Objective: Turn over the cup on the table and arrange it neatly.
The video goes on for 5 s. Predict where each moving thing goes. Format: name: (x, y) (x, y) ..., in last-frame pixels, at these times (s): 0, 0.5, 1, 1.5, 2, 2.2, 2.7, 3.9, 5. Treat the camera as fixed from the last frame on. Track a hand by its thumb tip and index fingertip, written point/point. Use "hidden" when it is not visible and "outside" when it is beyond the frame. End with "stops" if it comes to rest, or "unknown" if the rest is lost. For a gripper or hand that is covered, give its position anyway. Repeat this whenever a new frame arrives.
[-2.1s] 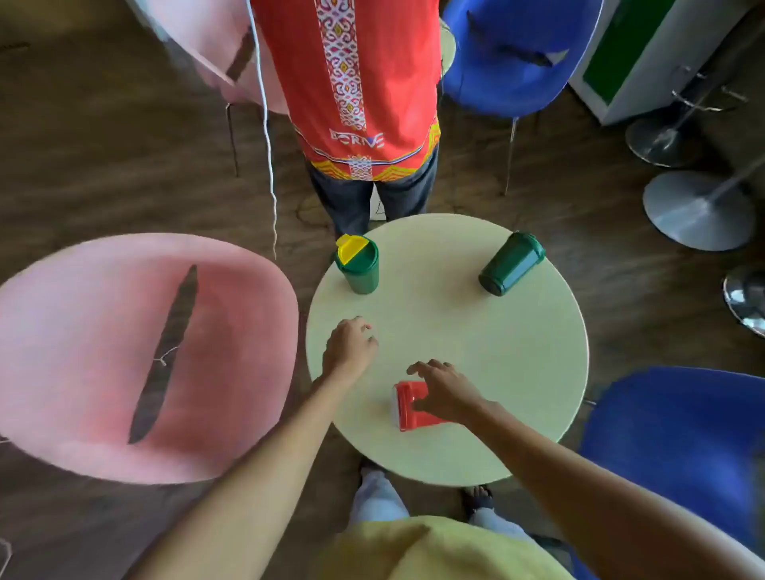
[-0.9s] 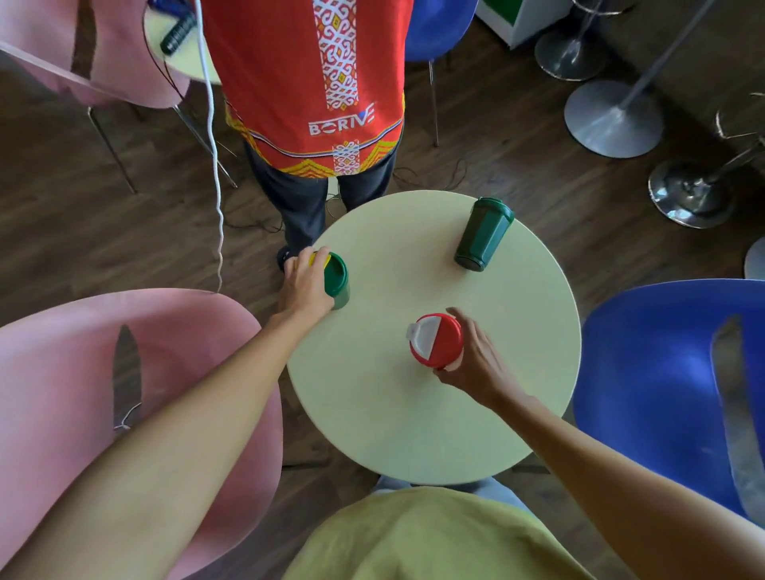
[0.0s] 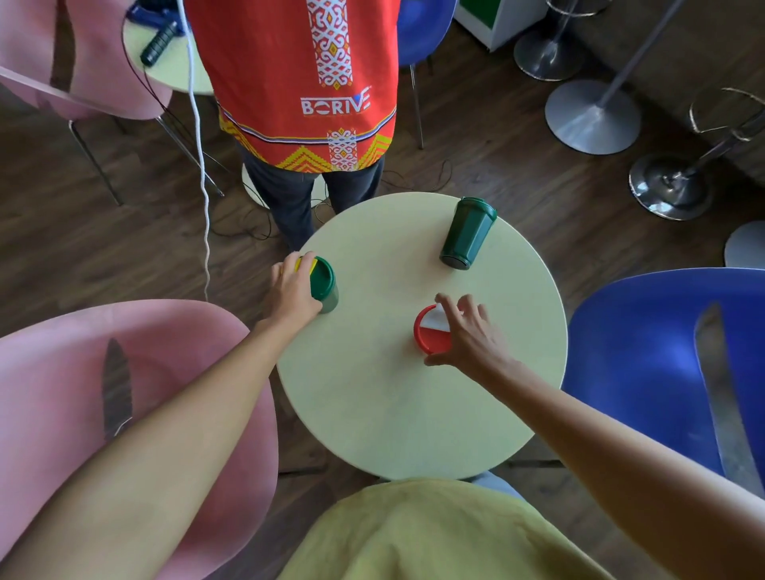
red cup with white lid flap: (435, 331) (439, 326) (442, 326) (443, 323) (443, 323) (443, 322) (443, 322) (444, 323) (449, 322)
green cup with yellow lid flap: (322, 285) (321, 285) (321, 285) (319, 285) (364, 293) (385, 298) (404, 306) (404, 307) (413, 299)
left hand: (317, 305)/(311, 255) (318, 306)/(310, 256) (320, 306)/(310, 255) (311, 314)/(312, 254) (351, 321)/(364, 265) (372, 322)/(386, 268) (386, 329)/(406, 277) (386, 332)/(407, 279) (400, 300)/(389, 280)
right hand: (427, 364)/(438, 296) (428, 357)/(445, 301) (447, 361)/(453, 299) (430, 355)/(457, 295) (432, 352)/(456, 297) (432, 352)/(457, 297) (433, 352)/(457, 296) (433, 354)/(457, 296) (482, 235)/(492, 213)

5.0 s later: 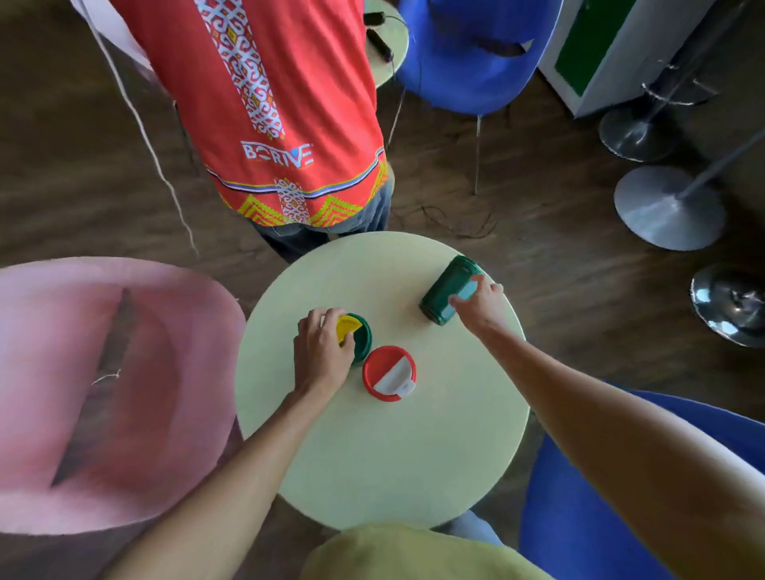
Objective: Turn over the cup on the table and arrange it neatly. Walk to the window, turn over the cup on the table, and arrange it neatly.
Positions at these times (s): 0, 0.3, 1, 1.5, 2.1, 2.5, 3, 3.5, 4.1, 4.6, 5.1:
green cup with yellow lid flap: (354, 338) (350, 335) (349, 336) (348, 336) (347, 336) (345, 338) (338, 344) (337, 349) (336, 350) (343, 370) (343, 370)
green cup with yellow lid flap: (451, 289) (450, 290) (426, 300) (395, 311) (403, 315) (396, 316) (385, 319) stops
left hand: (347, 335)/(344, 313) (343, 345)/(333, 317) (343, 343)/(332, 317) (343, 343)/(332, 317) (341, 344)/(327, 314) (341, 345)/(326, 320) (335, 353)/(317, 326) (333, 358)/(315, 331) (331, 350)/(314, 335) (345, 321)/(347, 309) (521, 412)/(533, 399)
right hand: (453, 297)/(475, 279) (449, 274)/(478, 267) (419, 310)/(440, 283) (391, 341)/(402, 307) (394, 315)/(392, 293) (393, 313)/(397, 297) (382, 313)/(388, 298) (379, 314)/(383, 299) (380, 310)/(389, 297) (417, 300)/(421, 288) (582, 447)/(587, 431)

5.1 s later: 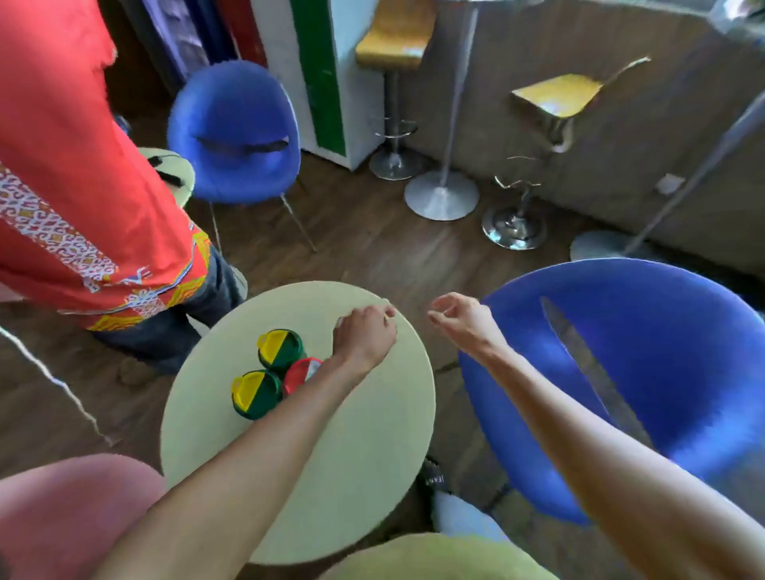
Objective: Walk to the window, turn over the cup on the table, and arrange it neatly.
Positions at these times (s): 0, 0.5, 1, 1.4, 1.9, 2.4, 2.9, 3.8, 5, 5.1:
left hand: (388, 320)/(393, 311) (725, 362)/(722, 359) outside outside outside outside outside outside outside outside
right hand: (428, 313)/(430, 307) outside outside outside outside outside outside outside outside outside

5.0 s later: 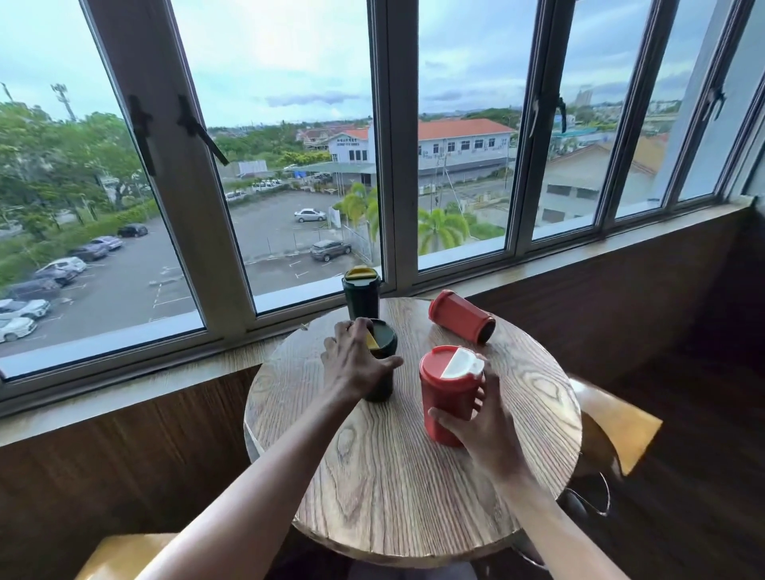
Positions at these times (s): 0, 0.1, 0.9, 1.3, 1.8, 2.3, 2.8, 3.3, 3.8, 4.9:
red cup with white lid flap: (451, 393) (451, 393) (442, 390) (441, 388) (403, 384) (397, 382) stops
green cup with yellow lid flap: (378, 360) (377, 359) (368, 356) (368, 355) (366, 352) (366, 349) (365, 348) (367, 336) (369, 334) (375, 331)
green cup with yellow lid flap: (361, 293) (361, 293) (361, 293) (361, 293) (361, 293) (361, 293) (361, 293) (361, 293) (366, 297) (434, 317)
left hand: (401, 359)/(368, 322) (394, 361)/(369, 322) (377, 379)/(355, 338) (370, 380)/(361, 341) (362, 380)/(354, 350) (363, 379)/(356, 349) (335, 339)/(344, 334) (365, 323)/(354, 317) (370, 331)/(354, 321) (372, 330)/(355, 318)
right hand: (429, 416)/(475, 359) (430, 419)/(468, 370) (420, 413)/(459, 370) (420, 423)/(453, 382) (382, 417)/(419, 372) (372, 415)/(414, 371) (448, 383)/(440, 366) (380, 301)/(381, 281) (361, 300)/(359, 277) (423, 336)/(411, 308)

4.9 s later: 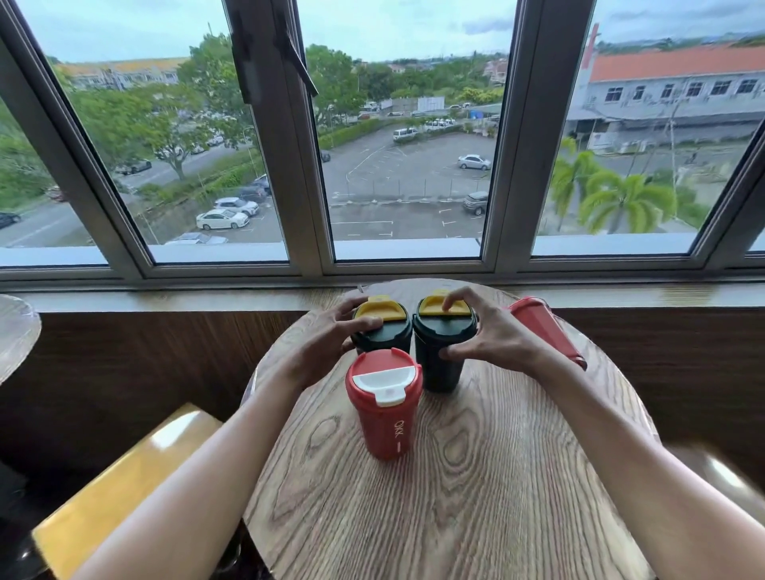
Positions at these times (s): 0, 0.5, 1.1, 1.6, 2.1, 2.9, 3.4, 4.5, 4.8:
red cup with white lid flap: (547, 331) (547, 331) (538, 341) (532, 347) (493, 395) (467, 408) (456, 400) stops
left hand: (383, 324)/(381, 301) (379, 313)/(360, 289) (397, 383)/(379, 366) (402, 409)/(380, 376) (399, 408)/(378, 375) (399, 412)/(379, 375) (398, 411)/(377, 373) (388, 397)/(374, 376) (338, 346)/(338, 340)
right hand: (446, 353)/(445, 312) (469, 310)/(472, 294) (511, 343)/(557, 330) (507, 346)/(549, 325) (462, 411)/(507, 370) (450, 454)/(486, 404) (428, 432)/(483, 389) (465, 418)/(489, 380) (500, 339)/(497, 319)

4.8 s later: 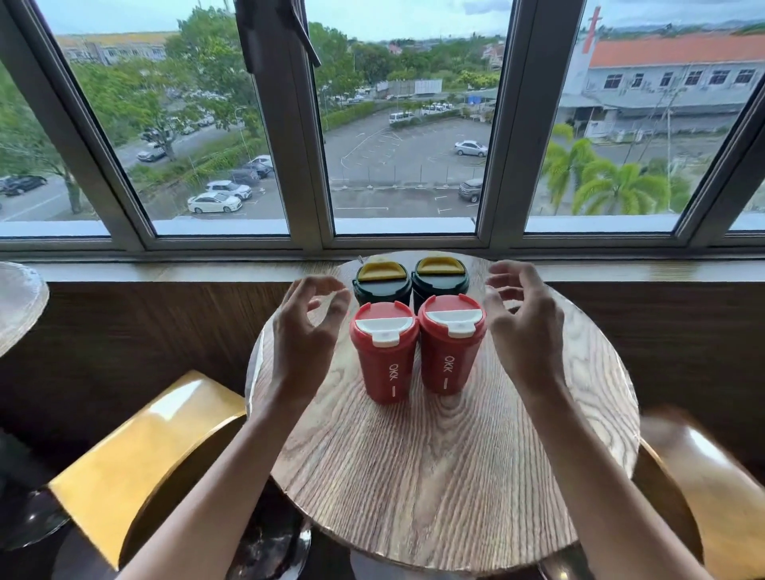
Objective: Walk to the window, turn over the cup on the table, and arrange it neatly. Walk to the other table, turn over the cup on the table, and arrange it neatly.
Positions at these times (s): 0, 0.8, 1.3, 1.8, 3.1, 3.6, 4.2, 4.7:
left hand: (344, 293)/(344, 288) outside outside outside outside outside outside outside
right hand: (491, 286)/(489, 269) outside outside outside outside outside outside outside

